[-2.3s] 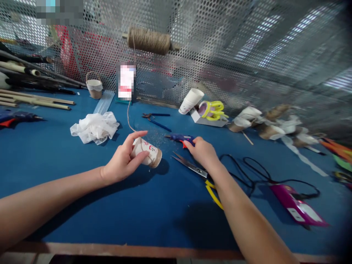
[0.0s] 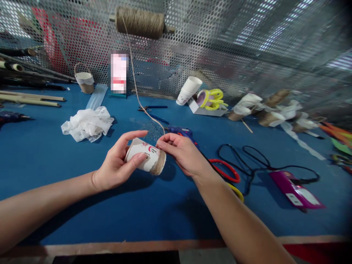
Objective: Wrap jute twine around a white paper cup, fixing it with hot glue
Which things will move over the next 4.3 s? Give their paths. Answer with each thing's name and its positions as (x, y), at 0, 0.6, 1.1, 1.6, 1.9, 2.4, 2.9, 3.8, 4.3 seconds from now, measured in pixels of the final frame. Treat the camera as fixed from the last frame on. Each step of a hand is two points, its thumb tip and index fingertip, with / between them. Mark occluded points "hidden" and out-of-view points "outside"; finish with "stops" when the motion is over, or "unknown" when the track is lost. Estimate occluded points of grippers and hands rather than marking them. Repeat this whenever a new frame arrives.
white paper cup with red print: (146, 157) (144, 153) (138, 144) (139, 145) (141, 146) (144, 148) (141, 151) (145, 160) (143, 155)
strand of jute twine: (140, 103) (138, 103) (127, 108) (127, 108) (127, 108) (127, 108) (127, 108) (127, 113) (123, 111)
left hand: (145, 154)/(147, 134) (144, 145)/(143, 129) (137, 135)/(135, 126) (139, 141)/(138, 128) (140, 145)/(140, 131) (145, 153)/(145, 131) (147, 152)/(149, 137) (148, 150)/(147, 150) (144, 147)/(143, 147)
right hand: (155, 142)/(158, 144) (149, 144)/(153, 147) (147, 151)/(152, 149) (148, 150)/(156, 151) (150, 150)/(157, 151) (156, 138)/(160, 145) (156, 139)/(151, 140) (145, 149)/(143, 144) (191, 134)/(191, 135)

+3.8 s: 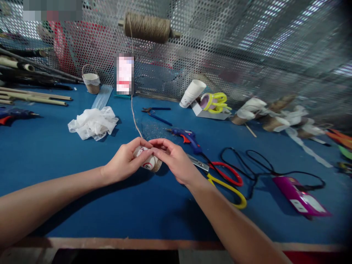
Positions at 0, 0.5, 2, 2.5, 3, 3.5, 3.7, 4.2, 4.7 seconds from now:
white paper cup with red print: (149, 160) (147, 154) (144, 152) stops
blue hot glue gun: (186, 136) (187, 136) (191, 151) (187, 158) (187, 160) (187, 158) (188, 160) (187, 155) (188, 154)
left hand: (152, 150)/(151, 150) (148, 146)/(147, 147) (144, 141)/(143, 144) (144, 141)/(143, 144) (144, 141)/(143, 144) (144, 141)/(143, 144) (144, 142)/(143, 144) (144, 143)/(143, 144) (144, 146)/(144, 146)
right hand: (149, 149)/(147, 144) (194, 136)/(194, 138) (177, 161)/(182, 169) (178, 167)/(186, 176) (177, 169)/(178, 171) (177, 168)/(180, 174) (179, 169)/(180, 173) (179, 163)/(193, 179) (179, 164)/(197, 183)

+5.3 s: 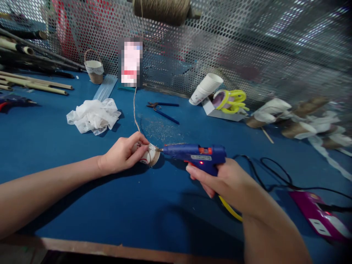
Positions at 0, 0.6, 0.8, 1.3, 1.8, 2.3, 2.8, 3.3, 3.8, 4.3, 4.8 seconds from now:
white paper cup with red print: (147, 153) (148, 153) (148, 153) (148, 153) (147, 154) (148, 153) (148, 154) (149, 154) (147, 153) (152, 159) (148, 153)
blue hot glue gun: (199, 155) (199, 161) (199, 159) (200, 163) (199, 164) (197, 154) (197, 153) (201, 155) (199, 128) (194, 132) (194, 132)
strand of jute twine: (134, 110) (134, 110) (133, 110) (134, 110) (134, 110) (134, 111) (136, 111) (136, 109) (135, 104) (138, 99) (165, 84)
left hand: (146, 147)/(147, 147) (146, 147)/(147, 146) (146, 147)/(147, 147) (146, 147)/(147, 147) (146, 147)/(147, 147) (146, 149)/(149, 150) (147, 151)/(149, 152) (146, 150)/(149, 151) (147, 145)/(147, 146) (152, 159)/(155, 159) (150, 141)/(150, 136)
right hand: (186, 165)/(206, 186) (186, 171)/(214, 196) (186, 170)/(212, 195) (187, 174)/(212, 200) (188, 174)/(214, 202) (183, 163)/(206, 185) (185, 164)/(200, 184) (186, 165)/(200, 184) (193, 133)/(195, 140) (163, 127)/(156, 141) (175, 130)/(174, 131)

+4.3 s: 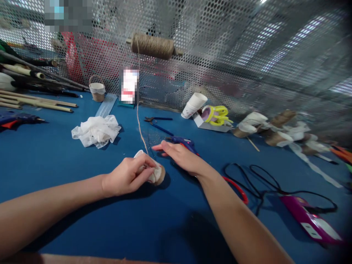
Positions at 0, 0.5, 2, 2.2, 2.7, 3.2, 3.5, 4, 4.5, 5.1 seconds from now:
white paper cup with red print: (151, 169) (148, 163) (151, 172) (152, 172) (150, 169) (148, 167) (144, 159) (143, 157) (150, 161) (147, 160)
strand of jute twine: (138, 117) (159, 107) (157, 114) (155, 114) (152, 114) (150, 115) (138, 119) stops
left hand: (151, 169)/(154, 169) (149, 153)/(149, 148) (149, 169)/(154, 160) (150, 170)/(154, 161) (149, 161)/(151, 155) (149, 154)/(149, 150) (145, 145)/(144, 143) (143, 146)/(143, 143) (148, 159)/(152, 149) (151, 160)/(156, 149)
right hand: (160, 140)/(154, 152) (170, 143)/(169, 143) (158, 152)/(160, 151) (156, 155)/(158, 153) (153, 156)/(156, 153) (153, 152)/(154, 150) (163, 143)/(164, 153) (149, 164)/(157, 167) (162, 151)/(162, 161) (158, 156)/(160, 163)

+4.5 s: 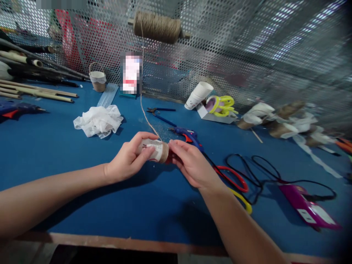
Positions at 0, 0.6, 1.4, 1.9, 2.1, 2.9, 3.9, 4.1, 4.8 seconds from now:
white paper cup with red print: (153, 150) (150, 149) (150, 151) (149, 148) (148, 148) (149, 152) (144, 153) stops
blue hot glue gun: (188, 135) (188, 135) (188, 135) (188, 135) (188, 135) (188, 135) (190, 128) (203, 123) (196, 130)
left hand: (152, 148)/(156, 138) (155, 149)/(159, 138) (155, 150)/(159, 144) (156, 149)/(159, 139) (155, 147)/(156, 137) (157, 144)/(152, 144) (154, 145)/(148, 145) stops
right hand: (166, 140)/(166, 150) (162, 145)/(164, 152) (163, 144)/(163, 152) (156, 153)/(164, 156) (155, 156)/(162, 159) (159, 148)/(163, 154) (194, 140)/(198, 132) (192, 135)/(193, 136) (185, 138)/(187, 137)

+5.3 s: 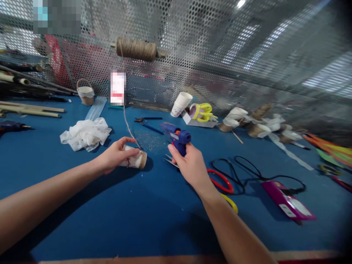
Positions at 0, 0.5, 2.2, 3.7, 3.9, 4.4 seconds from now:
scissors with red and yellow handles: (216, 185) (216, 185) (200, 177) (231, 161) (199, 175) (192, 174)
translucent glue stick: hidden hidden (91, 105) (150, 111) (161, 124) (164, 122)
left hand: (141, 149)/(137, 143) (134, 141)/(130, 133) (89, 106)/(89, 113) (122, 134)/(127, 131) (131, 142)/(138, 140) (137, 151)/(139, 147)
right hand: (169, 144)/(170, 142) (171, 135)/(175, 142) (214, 186)/(198, 168) (219, 155)/(205, 145) (194, 182)/(180, 159) (184, 179)/(173, 162)

